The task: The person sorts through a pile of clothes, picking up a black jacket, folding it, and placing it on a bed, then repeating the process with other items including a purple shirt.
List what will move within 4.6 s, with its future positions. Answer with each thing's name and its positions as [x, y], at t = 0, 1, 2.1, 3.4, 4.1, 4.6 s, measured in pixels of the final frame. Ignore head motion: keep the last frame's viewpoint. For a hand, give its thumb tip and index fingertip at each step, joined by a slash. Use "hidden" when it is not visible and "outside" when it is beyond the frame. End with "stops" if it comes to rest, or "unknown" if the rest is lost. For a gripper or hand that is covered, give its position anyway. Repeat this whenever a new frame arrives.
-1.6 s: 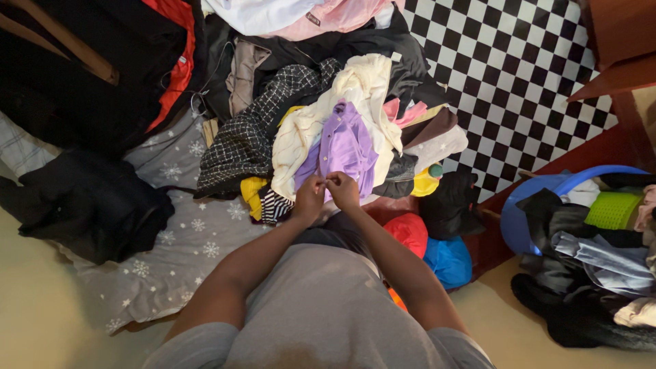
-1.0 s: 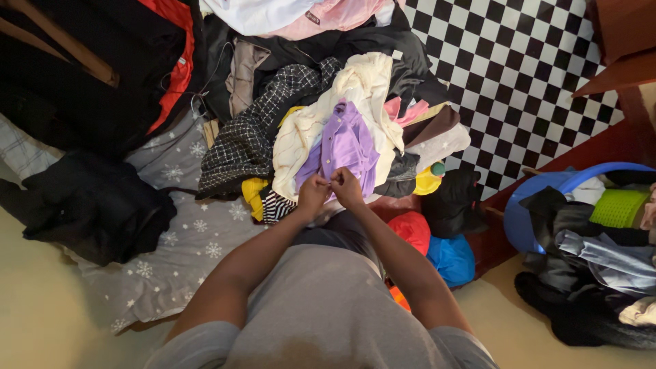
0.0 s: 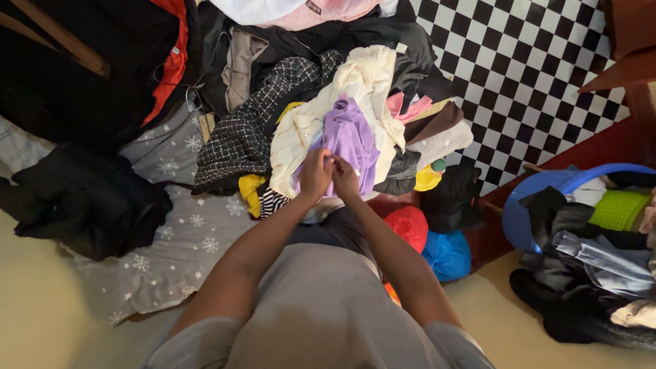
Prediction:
purple long-sleeved shirt: [346, 141] [342, 149] [345, 150] [356, 192] [416, 191] [419, 192]
left hand: [331, 160]/[326, 154] [318, 150]/[315, 148] [322, 171]/[320, 166] [343, 169]/[340, 155] [370, 191]/[362, 187] [385, 178]/[376, 172]
right hand: [335, 166]/[335, 159] [347, 164]/[345, 165] [323, 185]/[326, 174] [403, 223]/[395, 208] [515, 231]/[510, 215] [511, 238]/[516, 225]

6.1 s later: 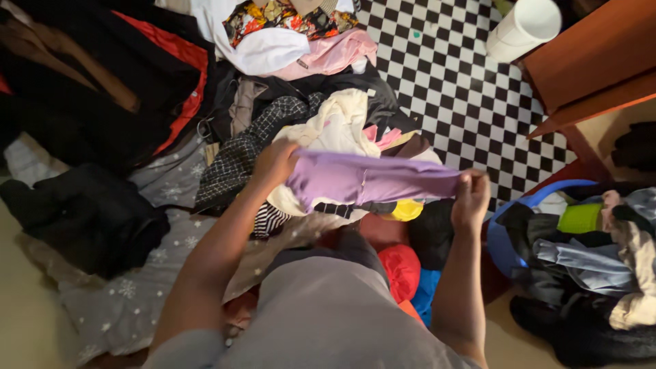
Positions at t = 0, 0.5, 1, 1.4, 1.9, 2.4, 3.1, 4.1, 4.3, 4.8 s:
purple long-sleeved shirt: [369, 179] [432, 130] [307, 147] [291, 142] [291, 142] [279, 149] [275, 149] [269, 136] [268, 136] [265, 142]
left hand: [298, 155]/[298, 149] [353, 51]/[364, 42] [237, 122]/[241, 113] [272, 202]/[263, 202] [267, 205]/[266, 209] [263, 219]/[264, 220] [259, 235]/[261, 236] [245, 184]/[245, 185] [245, 188]/[243, 188] [255, 201]/[253, 196]
right hand: [463, 175]/[461, 176] [544, 182]/[545, 177] [307, 225]/[302, 216] [325, 196]/[322, 193] [352, 152]/[354, 156] [352, 155]/[350, 157] [361, 153]/[357, 155] [309, 204]/[307, 195] [317, 186]/[317, 179] [343, 168]/[340, 165]

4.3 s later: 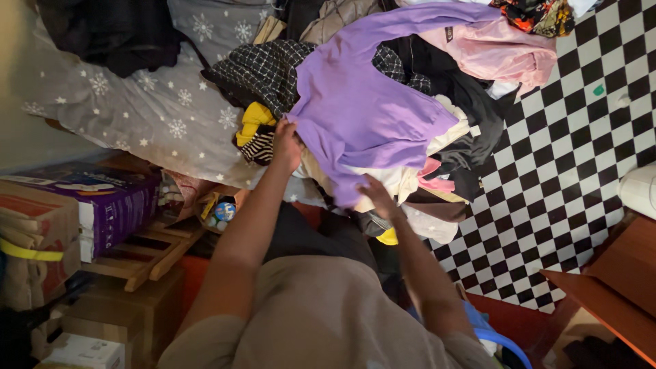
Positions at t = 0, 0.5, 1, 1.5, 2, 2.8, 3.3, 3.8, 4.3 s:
left hand: [296, 121]/[294, 117] [293, 140]/[295, 131] [298, 143]/[288, 139] [343, 134]/[347, 131] [328, 135]/[323, 123] [295, 139]/[288, 138] [282, 140]/[277, 134] [330, 59]/[328, 42] [355, 51]/[345, 33]
right hand: [355, 186]/[359, 174] [393, 205]/[392, 194] [412, 191]/[414, 180] [418, 185]/[420, 184] [429, 157]/[432, 157] [413, 153]/[402, 160] [406, 179]/[400, 185] [438, 119]/[454, 100] [443, 120]/[444, 117]

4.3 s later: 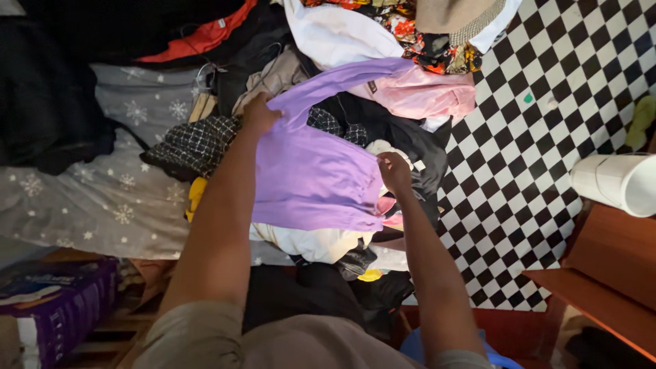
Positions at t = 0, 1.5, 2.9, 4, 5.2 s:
purple long-sleeved shirt: [311, 172] [302, 198] [301, 186] [304, 193] [310, 192]
left hand: [282, 113]/[269, 97] [256, 190]/[257, 186] [259, 191]/[259, 186] [259, 181]/[254, 177] [275, 155]/[266, 136]
right hand: [379, 161]/[380, 157] [358, 211]/[352, 196] [303, 223]/[304, 211] [343, 242]/[345, 234] [373, 192]/[379, 179]

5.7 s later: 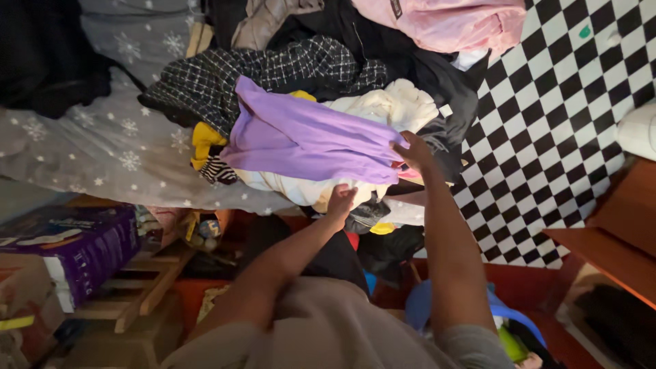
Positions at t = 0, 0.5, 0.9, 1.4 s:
purple long-sleeved shirt: [313, 140] [313, 139] [342, 134] [425, 147]
left hand: [357, 186]/[351, 184] [344, 177]/[344, 168] [354, 155]/[359, 136] [374, 183]/[380, 158]
right hand: [389, 146]/[394, 139] [393, 167]/[389, 156] [418, 167]/[401, 143] [426, 221]/[426, 190]

